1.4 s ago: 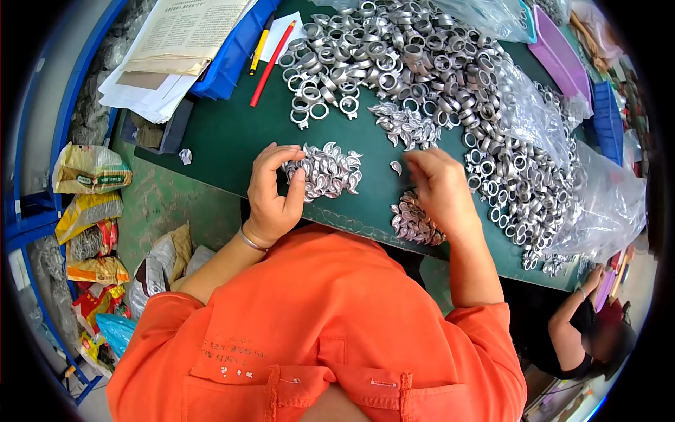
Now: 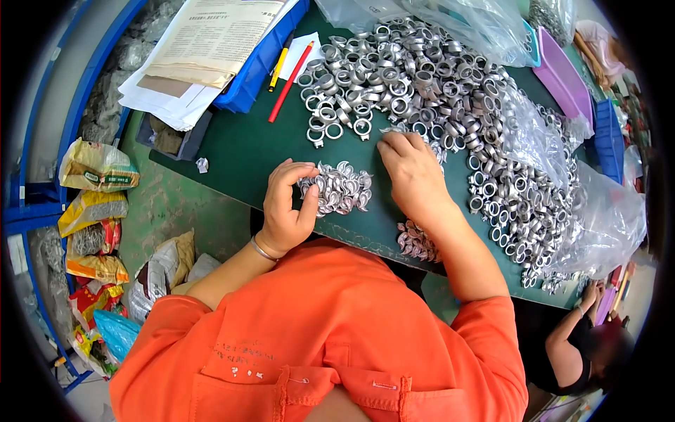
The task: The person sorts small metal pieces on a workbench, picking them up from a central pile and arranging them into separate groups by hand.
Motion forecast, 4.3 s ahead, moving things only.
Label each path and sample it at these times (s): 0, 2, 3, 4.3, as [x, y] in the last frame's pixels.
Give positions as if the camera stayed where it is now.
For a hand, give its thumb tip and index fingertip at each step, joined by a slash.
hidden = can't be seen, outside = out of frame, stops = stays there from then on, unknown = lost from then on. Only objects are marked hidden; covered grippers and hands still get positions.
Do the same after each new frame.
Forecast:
small silver leaf-shaped piece: hidden [388, 167] [394, 179] hidden
right hand: [393, 164]/[382, 145] [415, 196]/[418, 187] [401, 180]/[397, 174] [398, 189]/[398, 173]

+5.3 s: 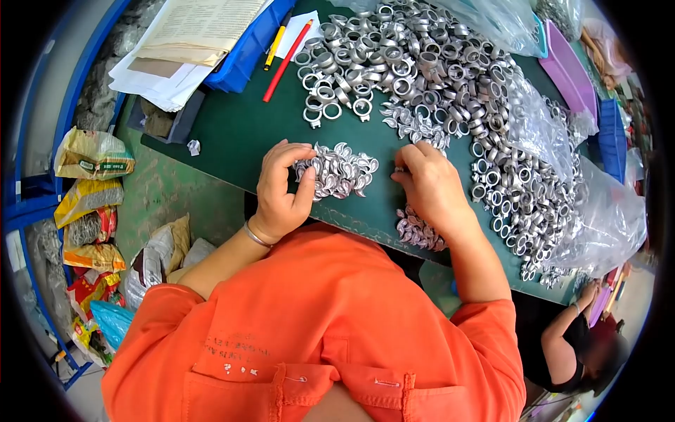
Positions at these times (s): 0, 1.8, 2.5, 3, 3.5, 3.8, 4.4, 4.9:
small silver leaf-shaped piece: hidden hidden hidden [443, 155] [449, 159] [448, 155] [445, 178] hidden
right hand: [402, 170]/[400, 163] [414, 176]/[418, 171] [441, 209]/[437, 204] [447, 161]/[448, 154] [443, 196]/[441, 188] [448, 161]/[449, 156] [445, 182]/[448, 177] [436, 167]/[439, 155]

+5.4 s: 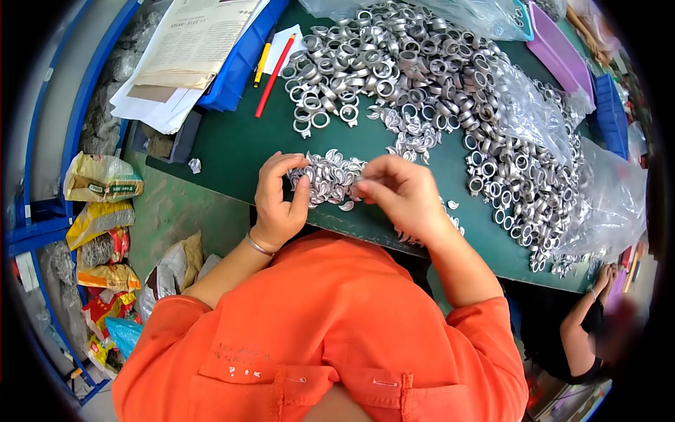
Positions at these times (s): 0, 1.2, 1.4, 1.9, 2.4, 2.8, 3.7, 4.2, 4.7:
small silver leaf-shaped piece: hidden hidden hidden [424, 165] [413, 158] hidden hidden hidden hidden
right hand: [362, 182]/[369, 177] [408, 177]/[408, 168] [403, 185]/[407, 177] [434, 164]/[432, 153] [416, 161]/[419, 155] [383, 163]/[379, 153] [402, 192]/[409, 184] [415, 166]/[416, 156] [434, 181]/[433, 173]

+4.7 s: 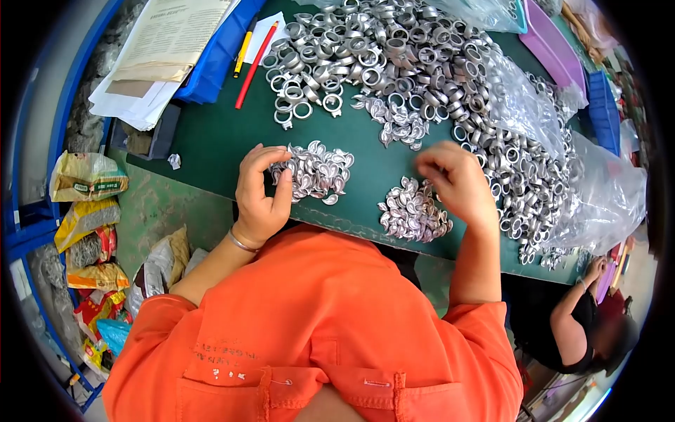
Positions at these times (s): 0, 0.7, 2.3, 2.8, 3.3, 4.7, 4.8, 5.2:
small silver leaf-shaped piece: hidden hidden [376, 147] [377, 156] [391, 170] hidden hidden hidden
right hand: [422, 174]/[421, 165] [414, 162]/[419, 155] [385, 150]/[381, 139] [381, 161]/[377, 148] [392, 152]/[393, 149] [418, 170]/[416, 159] [409, 149]/[407, 138] [398, 156]/[406, 146]

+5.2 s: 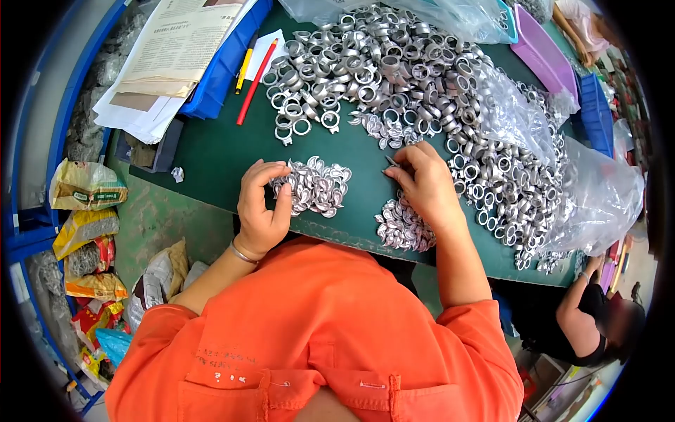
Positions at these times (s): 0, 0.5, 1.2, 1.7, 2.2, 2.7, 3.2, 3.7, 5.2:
small silver leaf-shaped piece: hidden [390, 169] [390, 169] [390, 169] [381, 172] [387, 176] [390, 100] [464, 32] hidden
right hand: [394, 169]/[401, 160] [409, 192]/[409, 185] [432, 169]/[429, 161] [422, 182]/[420, 174] [389, 177]/[384, 168] [382, 183]/[396, 145] [391, 101]/[390, 91] [466, 32]/[462, 28] [395, 164]/[398, 160]

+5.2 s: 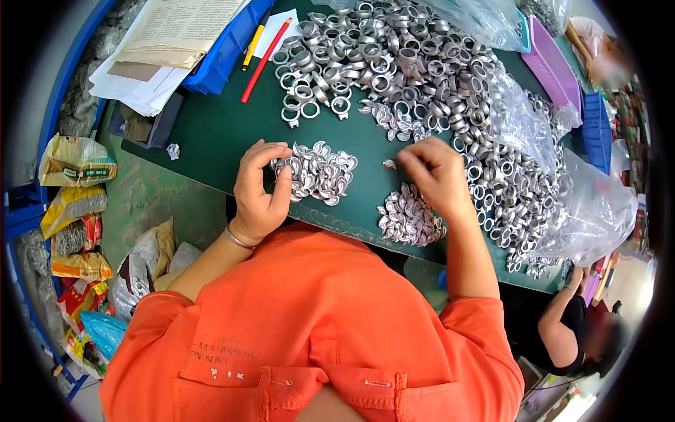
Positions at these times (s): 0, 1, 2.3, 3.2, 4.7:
right hand: [403, 157]/[406, 153] [421, 147]/[418, 137] [406, 141]/[411, 135] [389, 166]/[392, 155] [386, 148]/[384, 139]

